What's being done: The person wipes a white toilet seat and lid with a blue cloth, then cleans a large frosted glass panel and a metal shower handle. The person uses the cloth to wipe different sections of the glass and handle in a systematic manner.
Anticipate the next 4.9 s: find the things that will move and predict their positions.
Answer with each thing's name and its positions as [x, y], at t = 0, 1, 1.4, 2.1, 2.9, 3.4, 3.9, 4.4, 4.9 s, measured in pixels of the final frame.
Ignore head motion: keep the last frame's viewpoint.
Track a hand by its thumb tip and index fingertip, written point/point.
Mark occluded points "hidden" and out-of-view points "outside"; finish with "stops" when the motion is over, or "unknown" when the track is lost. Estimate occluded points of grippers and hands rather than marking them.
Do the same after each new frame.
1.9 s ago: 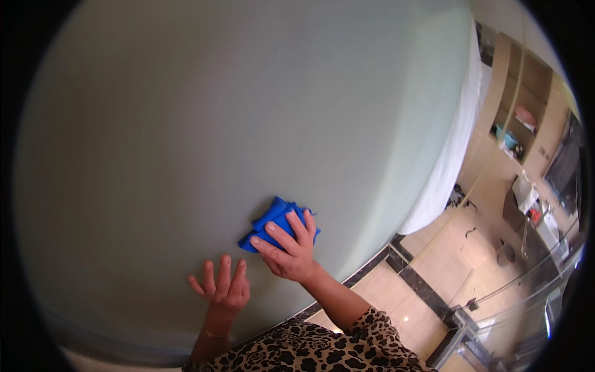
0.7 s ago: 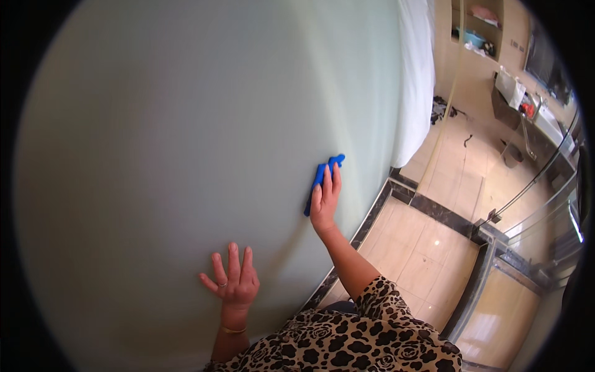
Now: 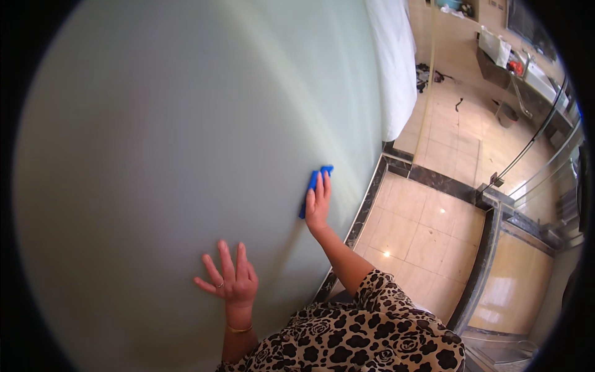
blue cleaning cloth: [314, 187] [274, 175] [293, 111] [298, 61] [306, 105] [322, 44] [325, 19] [324, 111] [315, 139]
left hand: [238, 256]/[239, 245] [246, 254]/[247, 245] [246, 253]/[244, 243] [288, 178]/[282, 165] [295, 158]/[289, 144] [286, 161]/[277, 150] [298, 134]/[293, 121] [291, 155]/[287, 141] [273, 162]/[269, 143]
right hand: [309, 191]/[317, 175] [271, 197]/[268, 176] [286, 128]/[288, 101] [295, 84]/[288, 63] [307, 127]/[297, 111] [318, 62]/[315, 43] [322, 34]/[316, 17] [326, 129]/[316, 136] [323, 157]/[310, 164]

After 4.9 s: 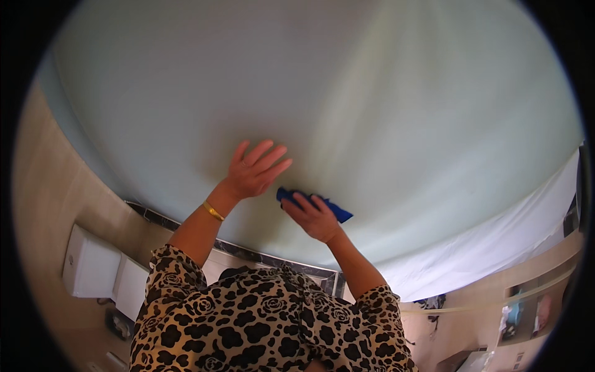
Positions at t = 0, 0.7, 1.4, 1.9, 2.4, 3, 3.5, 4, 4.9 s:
blue cleaning cloth: [315, 203] [290, 216] [299, 213] [399, 188] [420, 207] [438, 194] [423, 186] [411, 199] [451, 199]
left hand: [273, 167]/[287, 159] [268, 159]/[283, 154] [280, 175]/[297, 170] [290, 185]/[304, 181] [294, 182]/[307, 177] [343, 188]/[360, 183] [338, 186]/[354, 181] [334, 184]/[349, 176] [335, 185]/[349, 180]
right hand: [299, 214]/[289, 203] [282, 226]/[272, 215] [291, 223]/[279, 212] [375, 195]/[390, 185] [405, 203]/[423, 199] [421, 195]/[439, 189] [405, 188]/[423, 179] [395, 199]/[415, 194] [441, 196]/[458, 195]

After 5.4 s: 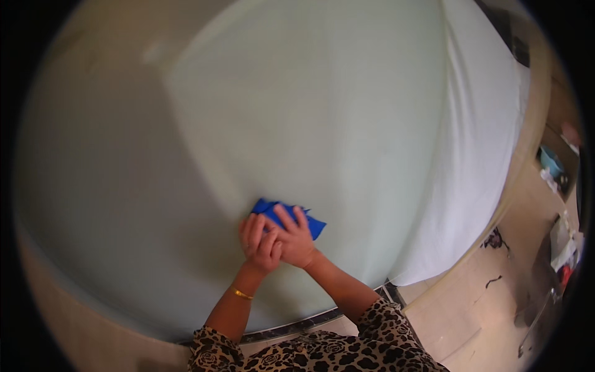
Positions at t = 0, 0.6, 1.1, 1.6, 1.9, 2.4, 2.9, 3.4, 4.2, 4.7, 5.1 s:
blue cleaning cloth: [287, 217] [397, 183] [407, 162] [384, 193] [406, 202] [372, 211] [334, 243] [336, 266] [374, 231] [399, 221] [385, 234]
left hand: [280, 241]/[277, 228] [317, 218]/[328, 204] [324, 222]/[335, 206] [321, 222]/[331, 207] [324, 221]/[336, 210] [315, 245]/[326, 235] [313, 252]/[320, 244] [303, 266]/[312, 259] [315, 259]/[319, 254] [340, 243]/[344, 239] [339, 243]/[342, 241]
right hand: [272, 236]/[263, 224] [387, 188]/[400, 172] [394, 172]/[406, 154] [374, 202]/[387, 186] [402, 203]/[413, 193] [363, 220]/[375, 206] [320, 251]/[333, 240] [332, 265]/[347, 261] [368, 233]/[383, 226] [396, 223]/[410, 217] [382, 233]/[395, 231]

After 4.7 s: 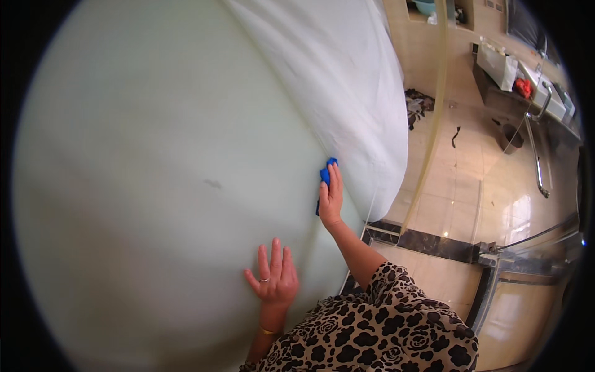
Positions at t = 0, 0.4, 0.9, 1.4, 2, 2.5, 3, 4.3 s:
blue cleaning cloth: [325, 179] [323, 198] [311, 149] [336, 165] [327, 98] [319, 86] [364, 78] [336, 110]
left hand: [284, 257]/[284, 249] [283, 257]/[285, 252] [290, 255]/[290, 250] [344, 173]/[321, 155] [357, 109]/[317, 89] [354, 92]/[312, 73] [390, 77]/[360, 52] [360, 110]/[332, 94]
right hand: [324, 183]/[332, 165] [319, 200]/[330, 187] [309, 162]/[311, 142] [354, 158]/[333, 144] [421, 98]/[406, 86] [424, 103]/[408, 96] [463, 92]/[455, 78] [417, 101]/[401, 100]

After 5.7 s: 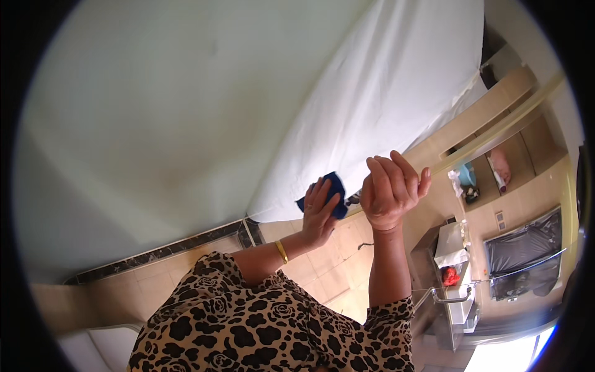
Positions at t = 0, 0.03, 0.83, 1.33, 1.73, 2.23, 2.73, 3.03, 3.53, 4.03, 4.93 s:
blue cleaning cloth: [326, 195] [321, 198] [286, 156] [287, 161] [284, 187] [314, 209] [278, 184] [301, 153] [363, 184] [409, 160] [362, 170]
left hand: [340, 215]/[341, 192] [333, 216]/[333, 193] [295, 161]/[282, 146] [297, 171]/[284, 155] [284, 180]/[277, 174] [321, 221]/[315, 202] [278, 179]/[271, 174] [308, 150]/[295, 135] [372, 211]/[380, 188] [413, 193]/[427, 170] [362, 193]/[379, 185]
right hand: [380, 170]/[371, 161] [380, 170]/[371, 161] [364, 176]/[356, 169] [366, 179]/[357, 173] [367, 178]/[357, 173] [364, 179]/[355, 173] [363, 178]/[355, 172] [363, 184]/[356, 178] [388, 223]/[390, 217] [402, 223]/[406, 218] [352, 207]/[354, 197]

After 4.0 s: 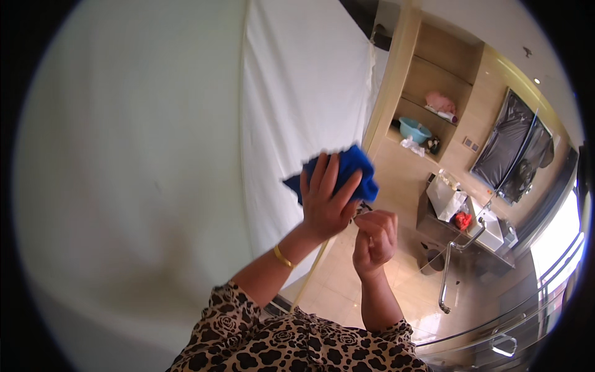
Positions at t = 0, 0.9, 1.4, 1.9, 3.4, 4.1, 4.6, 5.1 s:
blue cleaning cloth: [336, 177] [311, 204] [247, 169] [304, 203] [252, 210] [203, 168] [232, 185] [207, 181]
left hand: [355, 198]/[355, 174] [323, 220]/[330, 207] [261, 181]/[245, 161] [321, 220]/[316, 200] [242, 231]/[243, 207] [165, 262]/[164, 254] [164, 265]/[166, 255] [142, 280]/[133, 269]
right hand: [361, 226]/[357, 222] [317, 239]/[312, 232] [323, 245]/[316, 241] [333, 248]/[329, 244] [252, 215]/[263, 192] [201, 196]/[199, 173] [225, 197]/[235, 176] [200, 201]/[192, 184]

